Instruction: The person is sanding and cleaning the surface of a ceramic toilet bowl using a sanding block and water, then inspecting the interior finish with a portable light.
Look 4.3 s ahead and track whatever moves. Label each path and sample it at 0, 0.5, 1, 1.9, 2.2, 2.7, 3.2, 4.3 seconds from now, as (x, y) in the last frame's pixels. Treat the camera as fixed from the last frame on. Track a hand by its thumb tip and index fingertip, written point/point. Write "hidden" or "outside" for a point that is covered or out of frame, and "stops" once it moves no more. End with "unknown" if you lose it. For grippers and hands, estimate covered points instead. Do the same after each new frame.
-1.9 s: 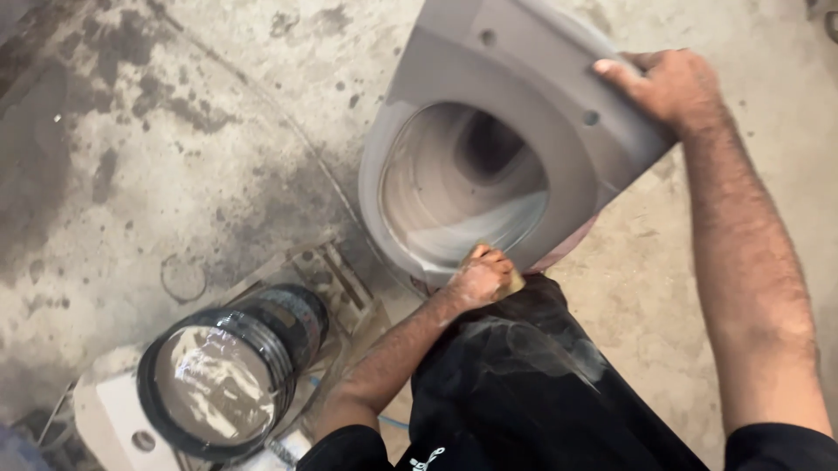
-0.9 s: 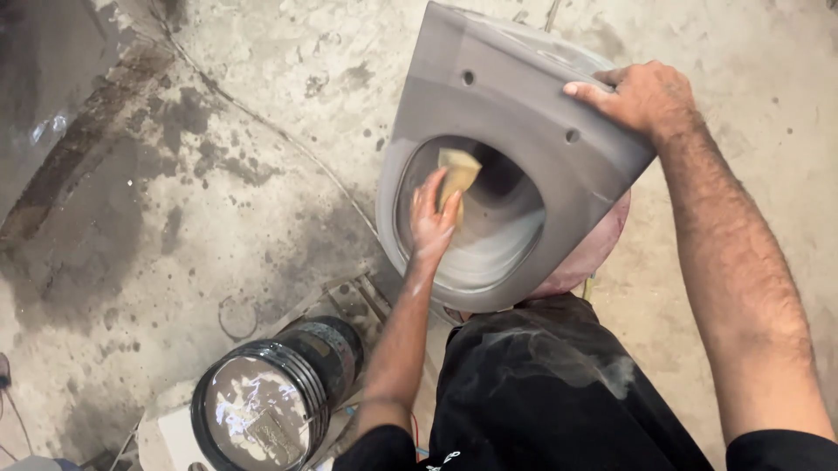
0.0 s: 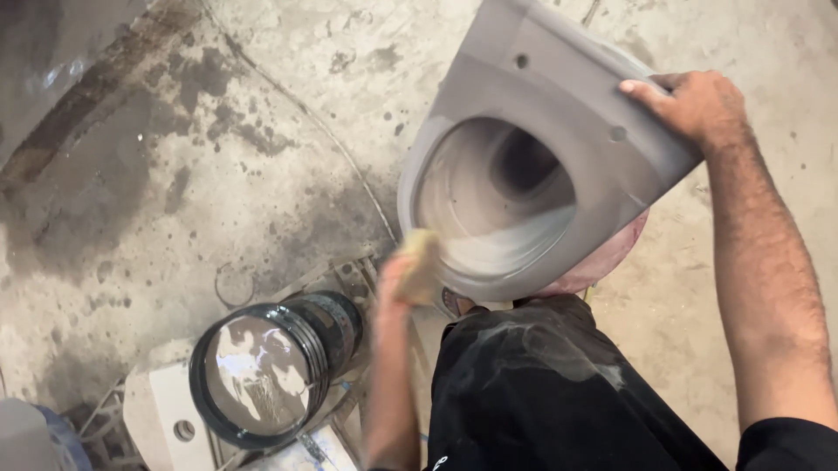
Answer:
gray ceramic toilet bowl: (534, 147) (545, 145) (542, 140) (547, 142) (543, 155) (542, 162) (538, 158) (539, 153)
yellow sanding sponge: (419, 262) (267, 353) (242, 362) (579, 166) (507, 154) (479, 309) (440, 220) (436, 250)
left hand: (398, 265)/(406, 261) (276, 343)/(253, 359) (243, 355)/(225, 356) (576, 172)/(562, 154) (519, 162)/(509, 146) (476, 309)/(482, 302) (463, 250)/(455, 213) (456, 261)/(435, 246)
right hand: (625, 88)/(656, 82) (647, 73)/(674, 73) (645, 69)/(681, 69) (647, 52)/(681, 65) (639, 57)/(675, 66) (634, 57)/(670, 66) (635, 69)/(674, 66) (612, 59)/(648, 66)

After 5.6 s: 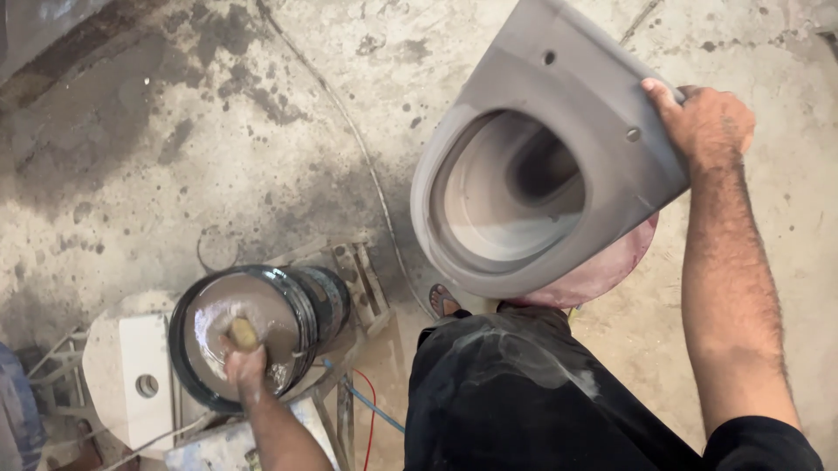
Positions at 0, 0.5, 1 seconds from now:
gray ceramic toilet bowl: (547, 150) (550, 138) (553, 128)
yellow sanding sponge: (242, 334) (283, 339) (196, 309)
left hand: (261, 350)/(221, 336) (269, 330)/(256, 336) (201, 307)/(188, 316)

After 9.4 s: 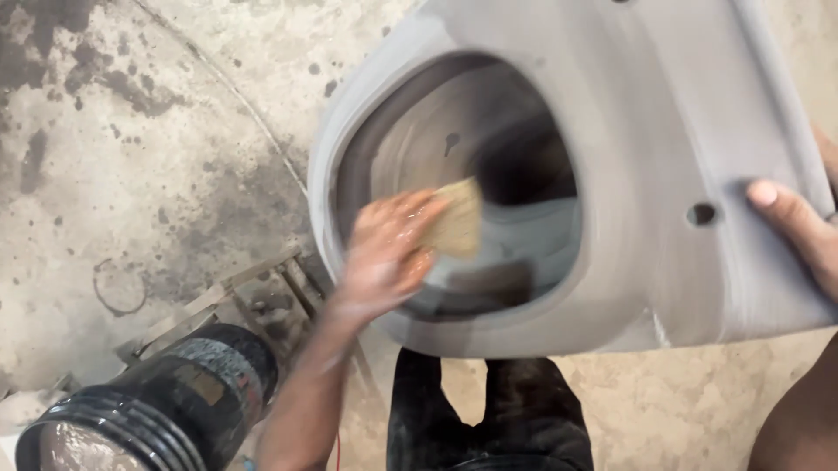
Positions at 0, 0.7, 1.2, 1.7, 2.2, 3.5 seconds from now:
gray ceramic toilet bowl: (563, 177) (558, 198) (566, 208) (572, 216) (570, 207) (567, 199)
yellow sanding sponge: (449, 220) (392, 211) (507, 304) (435, 268) (401, 171) (455, 135)
left hand: (421, 253)/(434, 195) (407, 230)/(403, 206) (513, 282)/(502, 278) (397, 260)/(411, 240) (406, 193)/(404, 181) (477, 174)/(490, 144)
right hand: (747, 181)/(764, 143) (767, 246)/(766, 220) unknown

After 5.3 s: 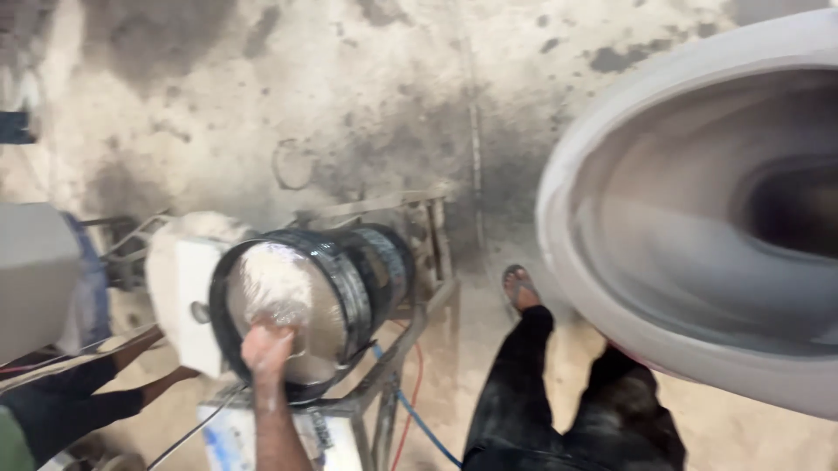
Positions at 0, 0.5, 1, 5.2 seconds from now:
yellow sanding sponge: (278, 321) (270, 293) (632, 222) (704, 228)
left hand: (300, 319)/(276, 317) (278, 285)/(238, 259) (597, 245)/(639, 203) (691, 222)/(692, 205)

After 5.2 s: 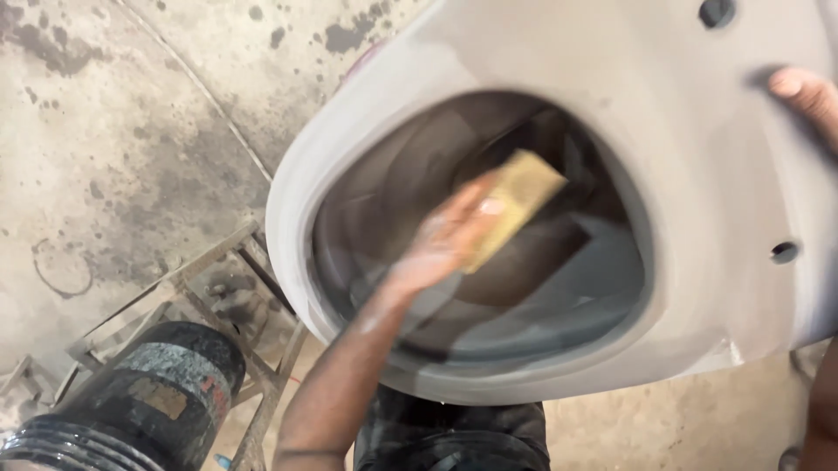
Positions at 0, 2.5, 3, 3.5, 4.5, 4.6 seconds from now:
gray ceramic toilet bowl: hidden (381, 233) (425, 202) (446, 199) (477, 186) (474, 184)
portable corded inspection light: hidden outside outside outside (410, 287) (432, 278)
left hand: (492, 213)/(494, 179) outside outside unknown

